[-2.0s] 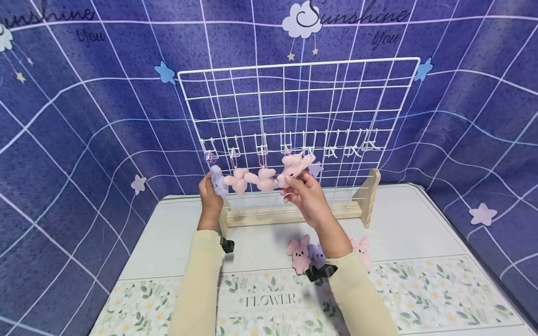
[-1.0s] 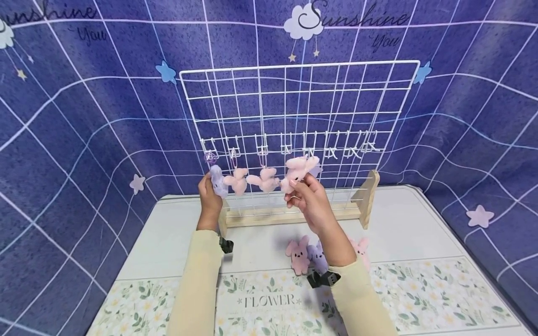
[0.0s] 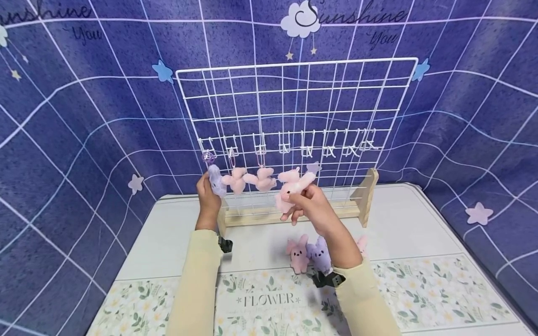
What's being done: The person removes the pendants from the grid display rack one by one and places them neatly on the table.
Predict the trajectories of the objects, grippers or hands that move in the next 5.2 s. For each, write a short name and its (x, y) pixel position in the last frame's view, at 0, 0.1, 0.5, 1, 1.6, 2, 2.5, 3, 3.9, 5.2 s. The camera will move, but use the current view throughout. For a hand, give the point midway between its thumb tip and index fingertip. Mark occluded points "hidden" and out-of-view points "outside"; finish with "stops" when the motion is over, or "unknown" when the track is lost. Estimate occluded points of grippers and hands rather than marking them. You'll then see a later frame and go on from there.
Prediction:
pink plush bunny pendant: (291, 191) (289, 192) (278, 210) (279, 217) (281, 224) (280, 227) (279, 237) (278, 240) (278, 249) (281, 255)
right hand: (280, 196) (279, 198) (271, 212) (273, 210) (275, 220) (277, 223) (276, 229) (276, 232) (280, 239) (282, 245)

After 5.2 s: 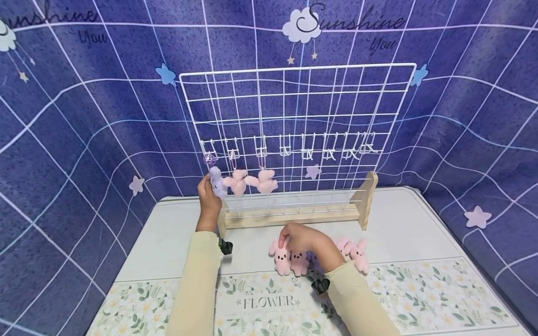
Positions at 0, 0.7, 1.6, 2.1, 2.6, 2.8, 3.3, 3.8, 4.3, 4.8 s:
pink plush bunny pendant: (266, 182) (266, 182) (266, 182) (266, 182) (266, 182) (266, 182) (256, 192) (258, 196) (262, 198) (266, 199)
right hand: (282, 247) (281, 248) (270, 228) (264, 196) (253, 193) (246, 196) (244, 199) (246, 190) (254, 186) (257, 186)

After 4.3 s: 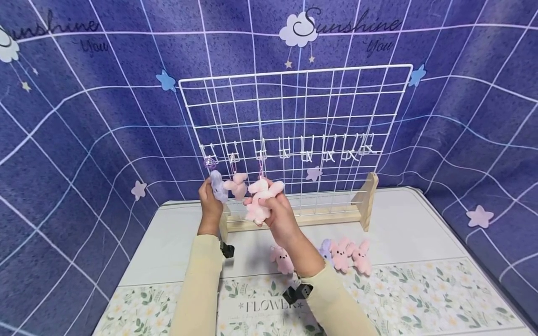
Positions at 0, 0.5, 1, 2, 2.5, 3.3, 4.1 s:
pink plush bunny pendant: (261, 201) (265, 201) (264, 206) (264, 210) (262, 215) (265, 224) (263, 234)
right hand: (254, 188) (257, 189) (255, 195) (256, 199) (256, 207) (258, 210) (258, 220)

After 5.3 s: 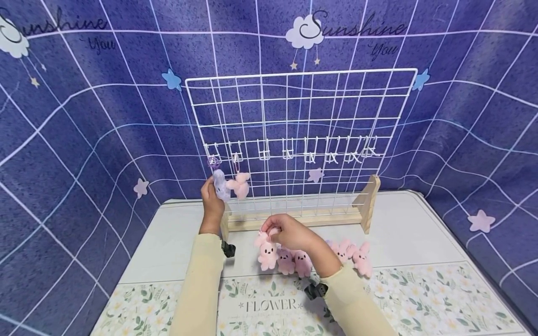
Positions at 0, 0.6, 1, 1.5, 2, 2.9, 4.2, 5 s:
pink plush bunny pendant: (267, 251) (267, 258) (268, 261) stops
pink plush bunny pendant: (240, 186) (240, 186) (240, 186) (240, 186) (240, 186) (240, 186) (240, 186) (230, 197)
right hand: (261, 236) (262, 243) (262, 247) (263, 247) (262, 247) (256, 238) (237, 197) (233, 193)

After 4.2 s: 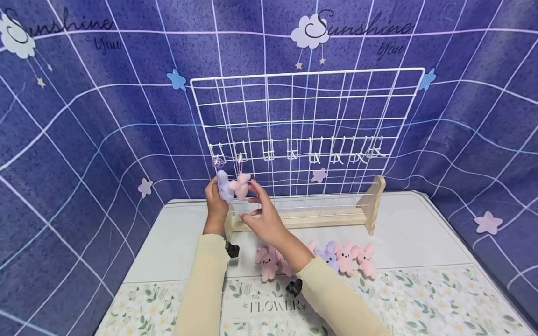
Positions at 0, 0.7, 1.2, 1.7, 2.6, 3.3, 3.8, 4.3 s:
pink plush bunny pendant: (240, 186) (234, 197) (236, 205) (239, 206) (248, 207) (249, 214) (249, 221) (248, 232)
right hand: (241, 197) (237, 193) (231, 196) (234, 195) (242, 204) (246, 208) (244, 216) (243, 224)

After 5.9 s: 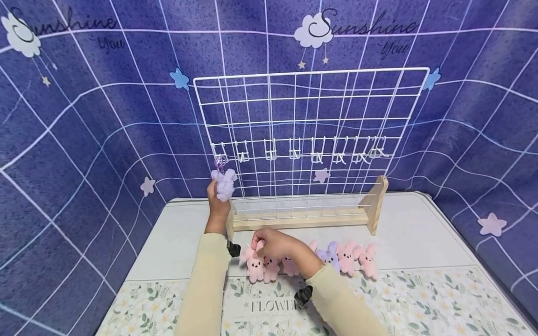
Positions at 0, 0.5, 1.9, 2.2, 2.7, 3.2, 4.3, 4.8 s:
right hand: (250, 253) (250, 254) (250, 254) (251, 252) (242, 229) (229, 199) (225, 188) (222, 187)

